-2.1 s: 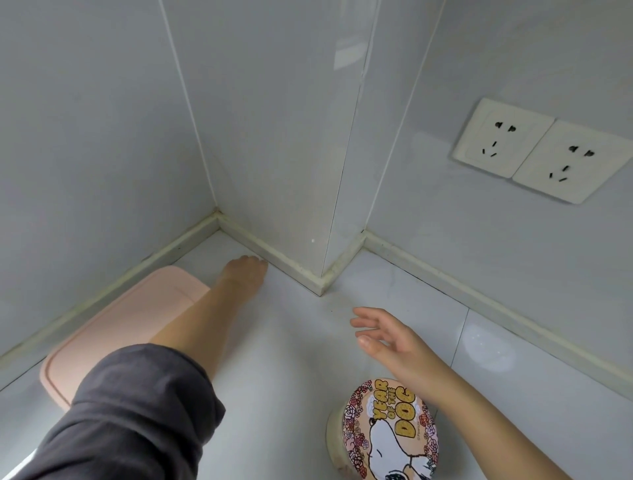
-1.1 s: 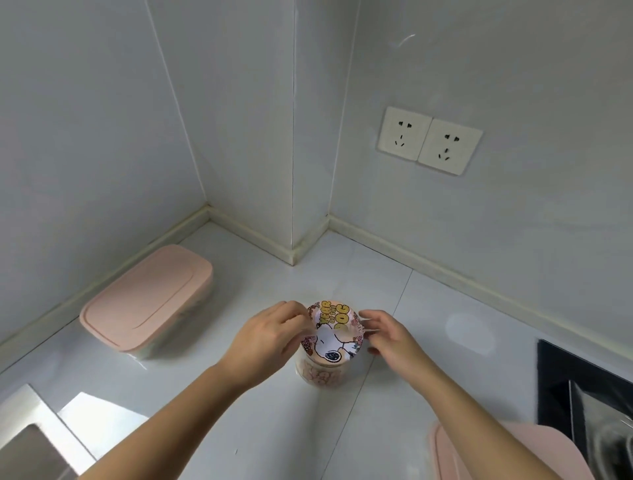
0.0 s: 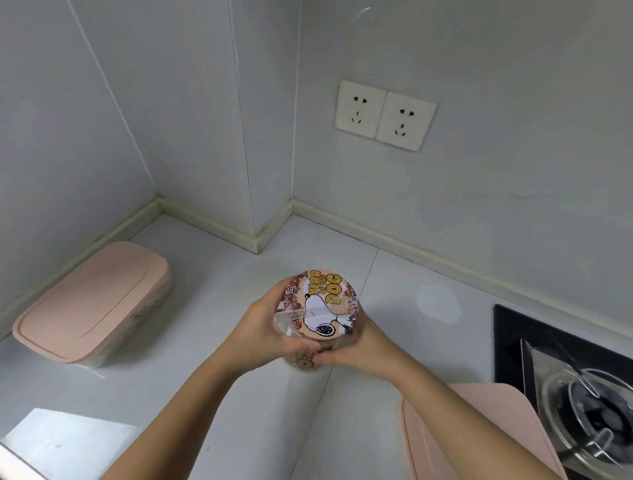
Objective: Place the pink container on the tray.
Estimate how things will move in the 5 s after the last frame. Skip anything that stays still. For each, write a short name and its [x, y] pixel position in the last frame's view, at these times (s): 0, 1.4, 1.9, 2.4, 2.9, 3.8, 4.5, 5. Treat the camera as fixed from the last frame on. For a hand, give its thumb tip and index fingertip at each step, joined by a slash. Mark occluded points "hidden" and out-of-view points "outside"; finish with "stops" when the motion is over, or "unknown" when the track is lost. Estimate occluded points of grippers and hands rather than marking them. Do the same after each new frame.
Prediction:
Snoopy-print jar: [316, 317] hidden hidden outside outside outside outside outside
clear plastic fork: [299, 313] outside outside outside outside outside outside outside

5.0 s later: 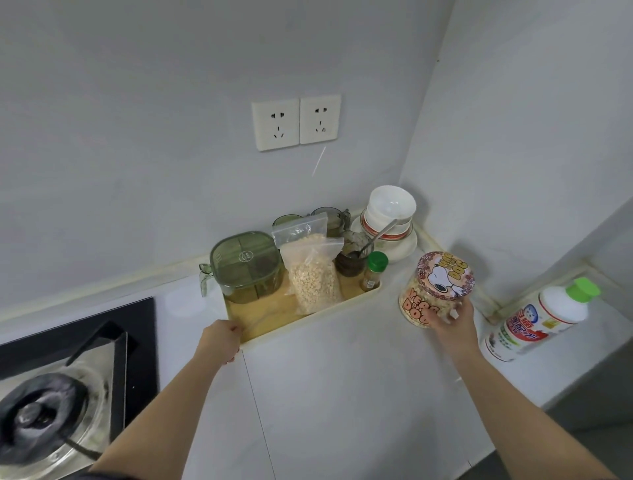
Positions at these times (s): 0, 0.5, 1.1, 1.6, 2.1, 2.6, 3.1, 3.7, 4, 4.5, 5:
Snoopy-print jar: [436, 289] [435, 288] [438, 267] [439, 254] stops
white bottle with green cap: [539, 321] [539, 321] [539, 321] [539, 321] [539, 321] [538, 324] [507, 288] [504, 279] stops
left hand: [232, 327]/[238, 337] [339, 302]/[340, 303] [421, 284]/[422, 262] [422, 271]/[414, 251] [424, 304]/[415, 281] [404, 365]/[410, 317] [405, 364]/[410, 316] [384, 358]/[386, 319] [264, 426]/[266, 396] unknown
right hand: [424, 312]/[450, 290] [423, 315]/[451, 289] [428, 293]/[450, 269] [433, 281]/[448, 260] [446, 318]/[459, 309] [488, 339]/[520, 334] [465, 306]/[486, 299] [440, 332]/[451, 320] [301, 395]/[291, 386] unknown

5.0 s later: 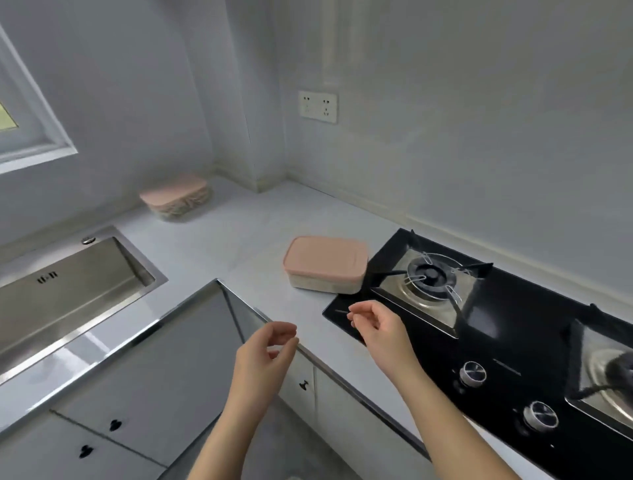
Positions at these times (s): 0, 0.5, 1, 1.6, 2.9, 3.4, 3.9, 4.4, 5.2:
pink-lidded container: [326, 263] [319, 256] [299, 251] [288, 255] [333, 304] [527, 411] outside outside outside
left hand: [294, 338]/[300, 330] [284, 254]/[283, 247] [268, 242]/[274, 237] [263, 233]/[269, 236] [300, 278]/[310, 276] [449, 339]/[463, 334] outside outside outside
right hand: [356, 316]/[348, 310] [340, 255]/[353, 247] [320, 253]/[333, 248] [312, 262]/[318, 267] [380, 340]/[389, 324] outside outside outside outside

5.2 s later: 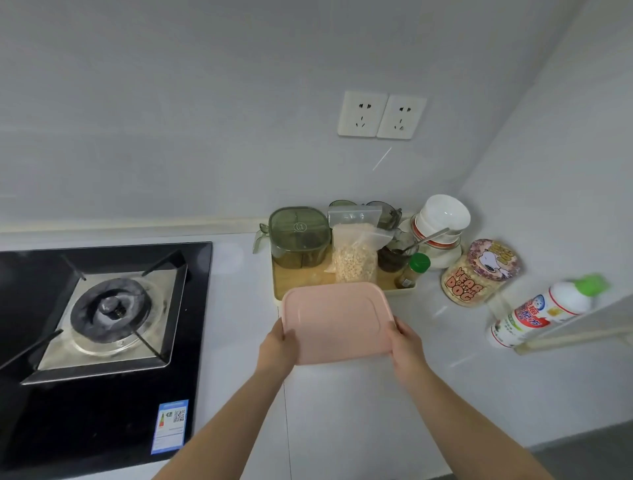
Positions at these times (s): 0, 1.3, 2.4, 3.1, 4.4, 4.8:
pink-lidded container: [337, 324] [326, 334] stops
right hand: [386, 324]/[381, 316] outside unknown

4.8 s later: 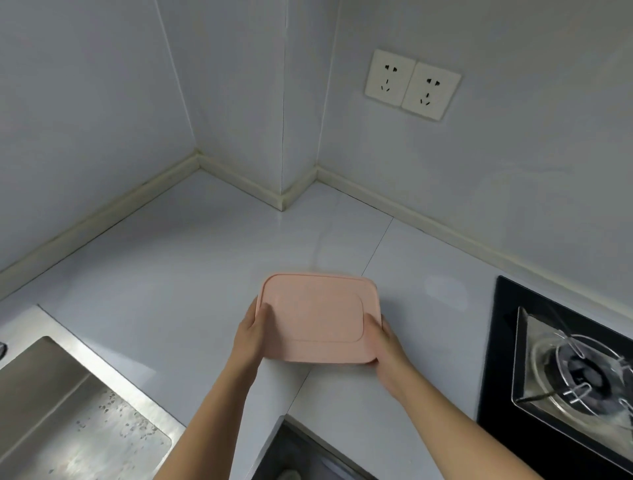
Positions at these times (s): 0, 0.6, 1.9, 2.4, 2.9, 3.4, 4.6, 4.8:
pink-lidded container: [319, 319] [385, 360] outside outside outside outside outside hidden
left hand: [265, 303]/[269, 292] [320, 324]/[326, 309] outside outside outside outside outside unknown
right hand: [365, 316]/[359, 307] [460, 371]/[445, 354] outside outside outside outside outside unknown

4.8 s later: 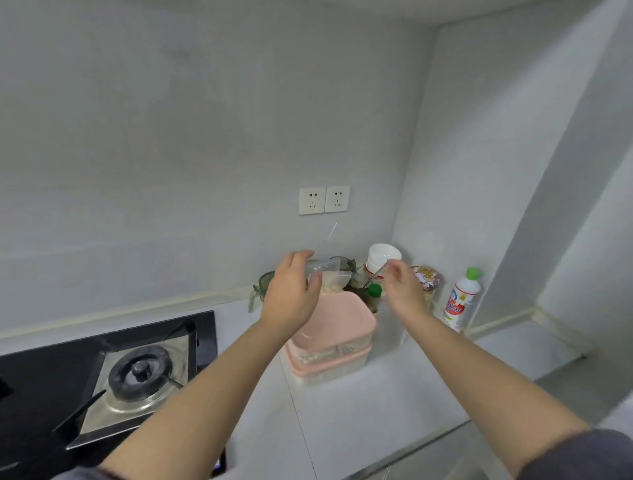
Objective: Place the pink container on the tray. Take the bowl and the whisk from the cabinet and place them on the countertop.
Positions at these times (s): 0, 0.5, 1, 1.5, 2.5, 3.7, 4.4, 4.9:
left hand: [316, 268]/[311, 248] outside outside outside unknown
right hand: [387, 266]/[386, 261] [500, 0]/outside outside outside unknown

